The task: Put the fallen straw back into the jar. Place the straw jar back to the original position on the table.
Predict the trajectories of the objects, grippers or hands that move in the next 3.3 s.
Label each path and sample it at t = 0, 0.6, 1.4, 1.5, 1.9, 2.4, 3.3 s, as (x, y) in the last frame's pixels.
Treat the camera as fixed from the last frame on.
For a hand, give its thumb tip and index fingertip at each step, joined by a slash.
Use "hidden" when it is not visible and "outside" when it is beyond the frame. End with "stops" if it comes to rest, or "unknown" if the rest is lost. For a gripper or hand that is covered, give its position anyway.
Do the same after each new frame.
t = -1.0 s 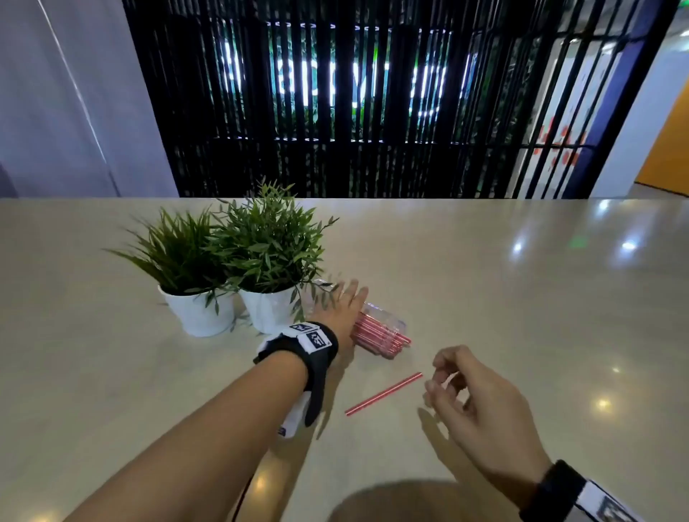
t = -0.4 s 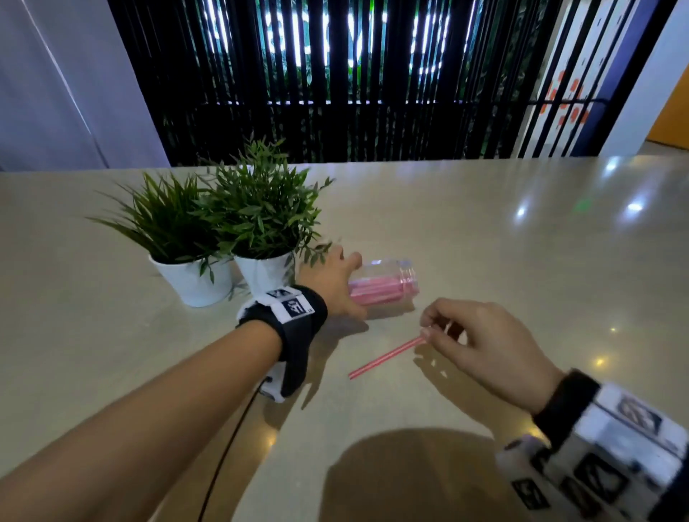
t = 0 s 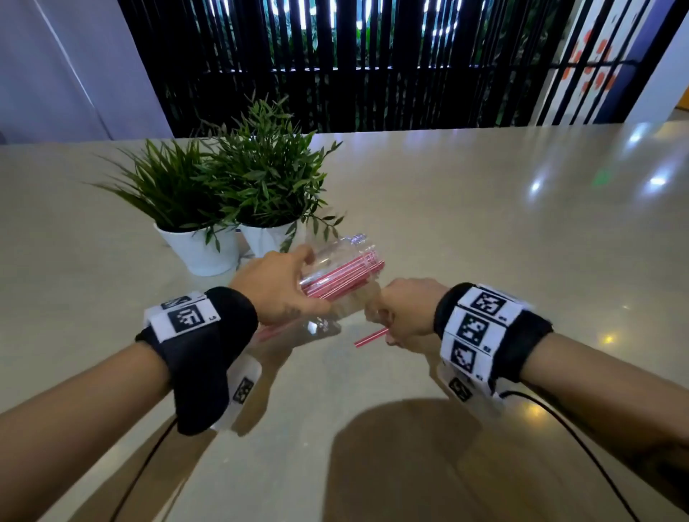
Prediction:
transparent jar with red straws: (321, 285) (287, 317) (325, 259) (325, 257) (315, 251) (312, 254) (365, 214)
red striped straw: (388, 332) (377, 332) (379, 94) (360, 117) hidden hidden hidden
left hand: (339, 308)/(318, 263) (305, 331)/(287, 288) (361, 292)/(318, 240) (364, 288)/(319, 236) (353, 275)/(302, 227) (346, 269)/(309, 220) (357, 230)/(330, 171)
right hand: (390, 333)/(387, 330) (383, 331)/(379, 329) (395, 59)/outside (370, 82)/(381, 14) (352, 70)/(336, 96) (362, 226)/(353, 207) (357, 221)/(367, 190)

